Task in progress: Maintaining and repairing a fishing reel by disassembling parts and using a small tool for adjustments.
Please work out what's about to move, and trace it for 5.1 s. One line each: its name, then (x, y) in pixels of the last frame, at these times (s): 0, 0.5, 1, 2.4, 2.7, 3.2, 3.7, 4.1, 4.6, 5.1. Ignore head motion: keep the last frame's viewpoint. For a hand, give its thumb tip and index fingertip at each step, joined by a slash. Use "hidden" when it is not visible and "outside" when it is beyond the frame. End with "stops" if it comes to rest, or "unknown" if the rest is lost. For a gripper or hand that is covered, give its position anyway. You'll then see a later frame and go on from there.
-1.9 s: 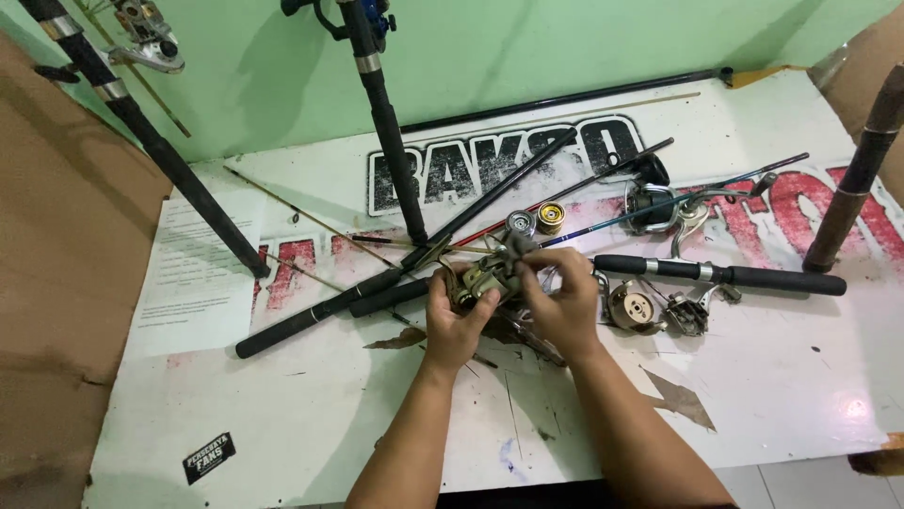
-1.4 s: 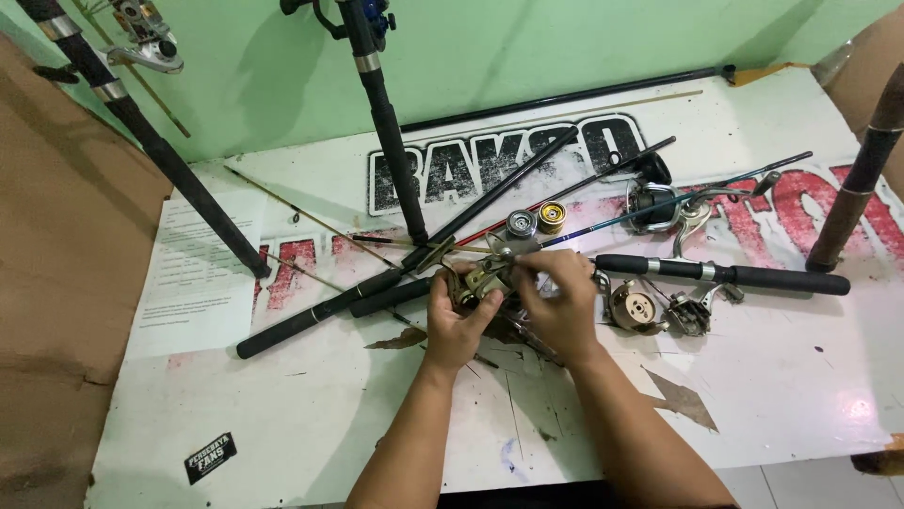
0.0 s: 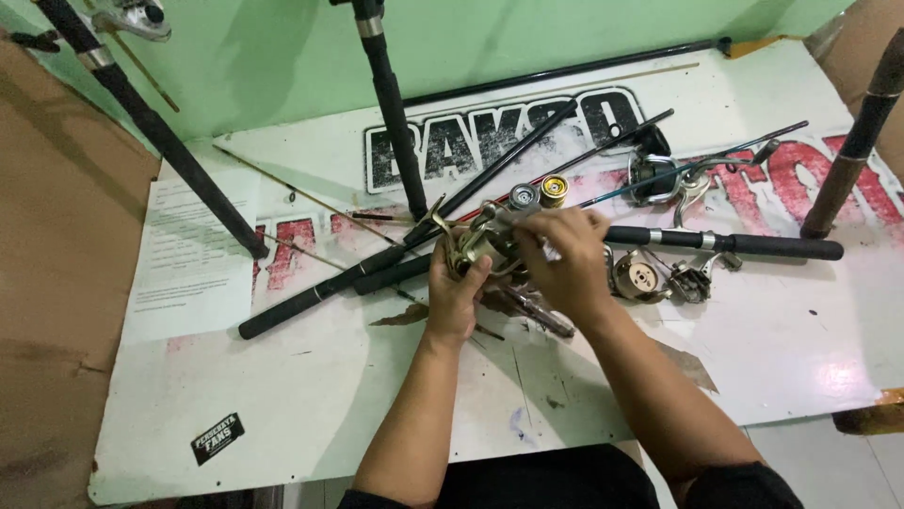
gold spinning reel body: (458, 254) (453, 255) (453, 247) (436, 240) (435, 238) (450, 250) (455, 253) (458, 244) (465, 245) (459, 237)
reel rotor with bail wire: (490, 247) (489, 253) (493, 246) (470, 237) (469, 232) (486, 241) (592, 220) (586, 238) (584, 250) (584, 250)
small grey sandpaper piece: (511, 218) (500, 223) (510, 212) (563, 201) (521, 225) (574, 221) (623, 217) (617, 233) stops
small clear-handled screwdriver: (540, 312) (540, 312) (540, 312) (540, 312) (540, 312) (540, 312) (540, 312) (540, 312) (528, 296) (547, 277)
left hand: (489, 257)/(470, 231) (471, 255)/(450, 227) (475, 256)/(459, 228) (433, 241)/(435, 217) (445, 241)/(438, 217) (474, 268)/(457, 226) (446, 242)/(442, 223) (458, 242)/(444, 214) (463, 253)/(453, 225) (478, 245)/(455, 209)
right hand: (517, 231)/(518, 225) (506, 238)/(501, 228) (520, 228)/(514, 218) (584, 198)/(592, 191) (520, 242)/(524, 219) (495, 268)/(502, 229) (589, 226)/(610, 212) (597, 241)/(624, 210) (541, 316)/(546, 302) (568, 303)/(563, 281)

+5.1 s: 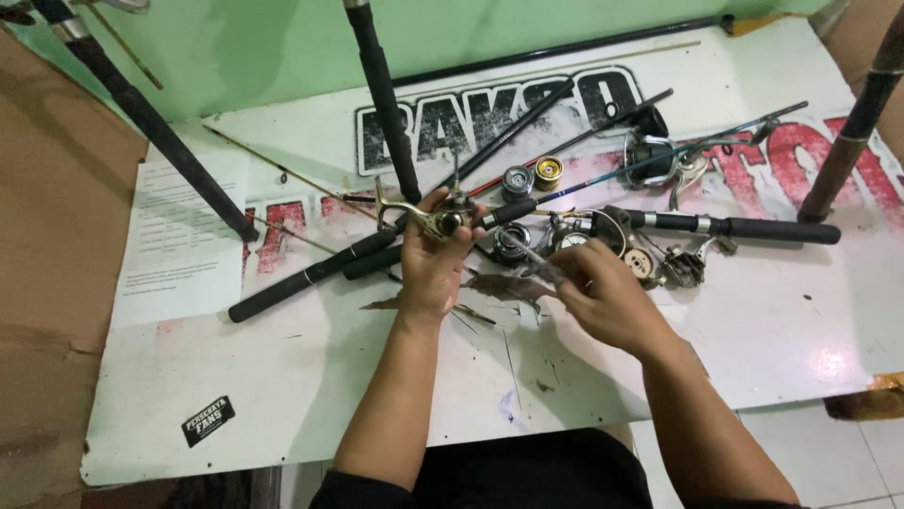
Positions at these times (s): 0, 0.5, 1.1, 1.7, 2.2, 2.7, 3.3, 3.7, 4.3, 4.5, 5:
gold spinning reel body: (446, 221) (469, 199) (446, 218) (442, 212) (443, 215) (448, 219) (442, 219) stops
small clear-handled screwdriver: (537, 262) (541, 233) (504, 247) (496, 233) (498, 233) (501, 235) (504, 241) (497, 248) (494, 242) stops
left hand: (466, 228)/(443, 192) (465, 212)/(467, 173) (429, 240)/(456, 184) (400, 198)/(452, 184) (405, 202)/(453, 184) (428, 211)/(452, 184) (446, 224)/(454, 186) (445, 222)/(451, 194) (441, 217)/(447, 196) (455, 217)/(451, 196) (462, 215)/(456, 197)
right hand: (558, 288)/(553, 266) (563, 257)/(550, 235) (530, 269)/(518, 246) (521, 255)/(509, 237) (519, 248)/(509, 235) (523, 248)/(513, 238) (524, 252)/(511, 247) (510, 260)/(502, 249) (507, 255)/(504, 239) (504, 255)/(506, 246) (503, 247)/(512, 240)

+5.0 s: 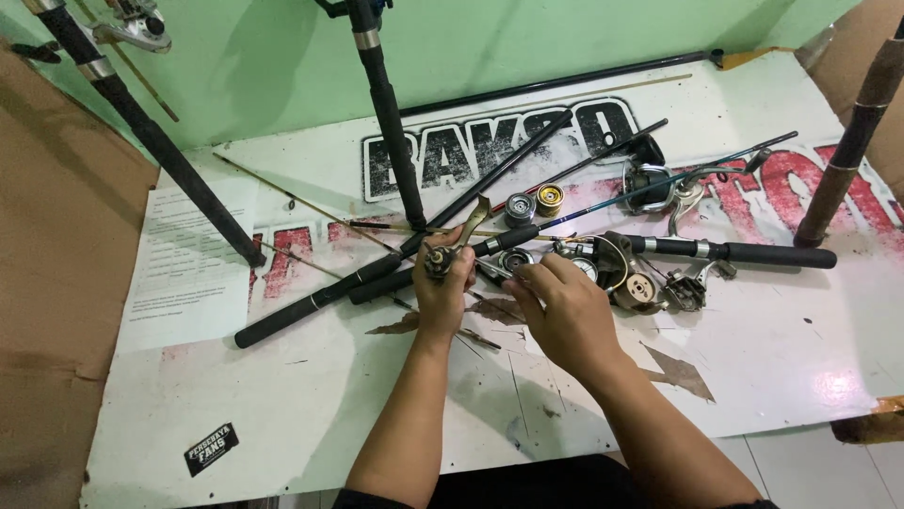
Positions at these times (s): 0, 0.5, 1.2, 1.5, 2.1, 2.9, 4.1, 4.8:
left hand: (469, 249)/(463, 232) (462, 248)/(454, 229) (423, 248)/(455, 231) stops
right hand: (510, 282)/(518, 276) (529, 279)/(521, 260) (517, 275)/(524, 261) (516, 273)/(520, 267) (512, 272)/(526, 265) (519, 272)/(521, 264) (516, 280)/(521, 257) (528, 266)/(529, 255)

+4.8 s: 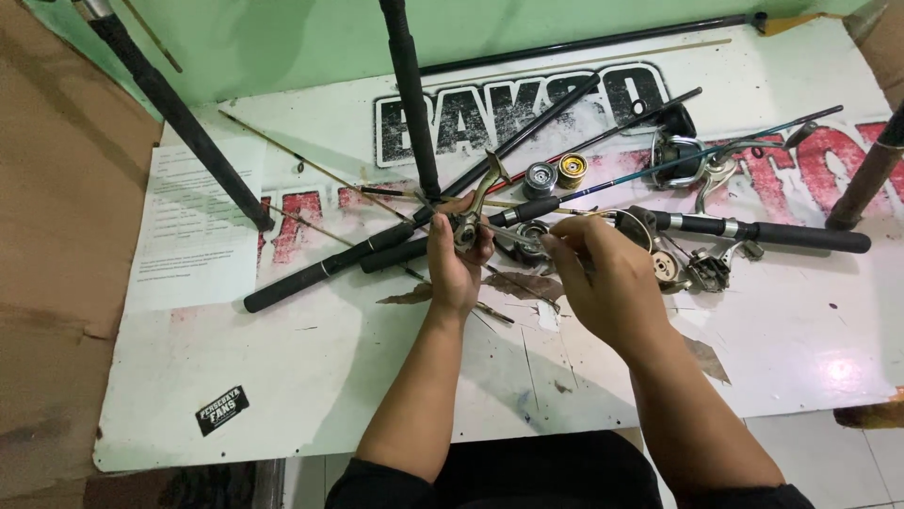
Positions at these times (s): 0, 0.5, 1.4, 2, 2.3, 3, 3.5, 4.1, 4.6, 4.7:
gold spinning reel body: (466, 228) (456, 222) (455, 223) (457, 221) (457, 221) (455, 220) (452, 220) (462, 201) stops
small clear-handled screwdriver: (535, 245) (552, 253) (526, 261) (524, 259) (520, 261) (511, 268) (518, 259) (539, 233) stops
left hand: (433, 217)/(470, 198) (418, 208)/(458, 186) (416, 212)/(457, 189) (421, 214)/(457, 193) (423, 217)/(459, 199) (420, 216)/(456, 202) (411, 210)/(453, 199) (453, 212)/(464, 189) (483, 219)/(467, 188) (479, 217)/(461, 184)
right hand: (549, 241)/(551, 228) (546, 257)/(551, 247) (528, 267)/(531, 257) (528, 265)/(531, 256) (521, 272)/(521, 263) (512, 274)/(518, 268) (524, 264)/(523, 257) (545, 250)/(549, 233) (548, 249)/(549, 240) (548, 249)/(547, 241)

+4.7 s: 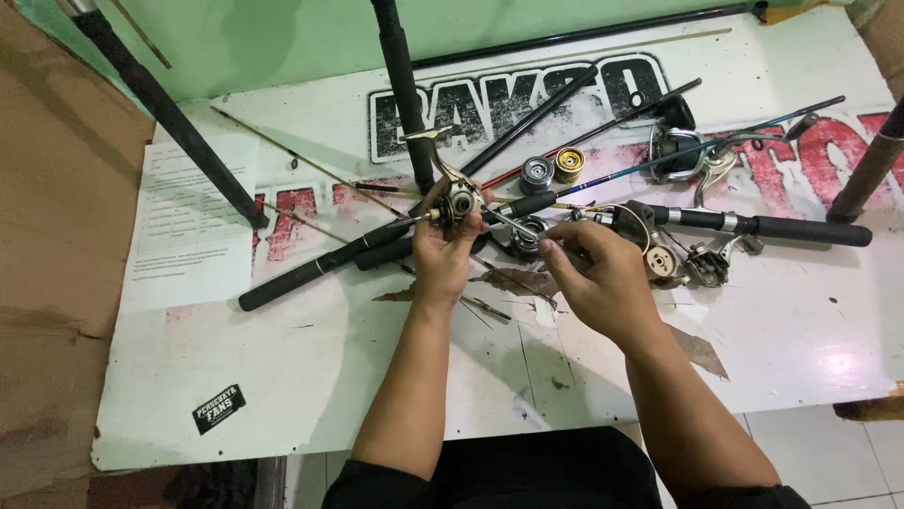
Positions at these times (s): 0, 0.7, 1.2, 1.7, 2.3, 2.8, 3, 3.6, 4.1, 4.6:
small clear-handled screwdriver: (534, 233) (533, 236) (524, 235) (531, 241) (524, 248) (535, 256) (533, 256) (542, 246) (537, 248) (533, 242)
left hand: (477, 212)/(458, 178) (485, 218)/(456, 183) (493, 216)/(464, 184) (490, 221)/(463, 187) (487, 225)/(457, 187) (478, 228)/(450, 188) (481, 229)/(453, 189) (491, 239)/(464, 199) (484, 234)/(458, 195) (473, 228)/(447, 192)
right hand: (547, 244)/(546, 236) (543, 247)/(545, 235) (532, 248)/(537, 249) (539, 252)/(544, 239) (536, 251)/(542, 256) (537, 266)/(538, 246) (536, 253)/(546, 245) (540, 251)/(559, 238) (533, 254)/(547, 235) (531, 246)/(545, 227)

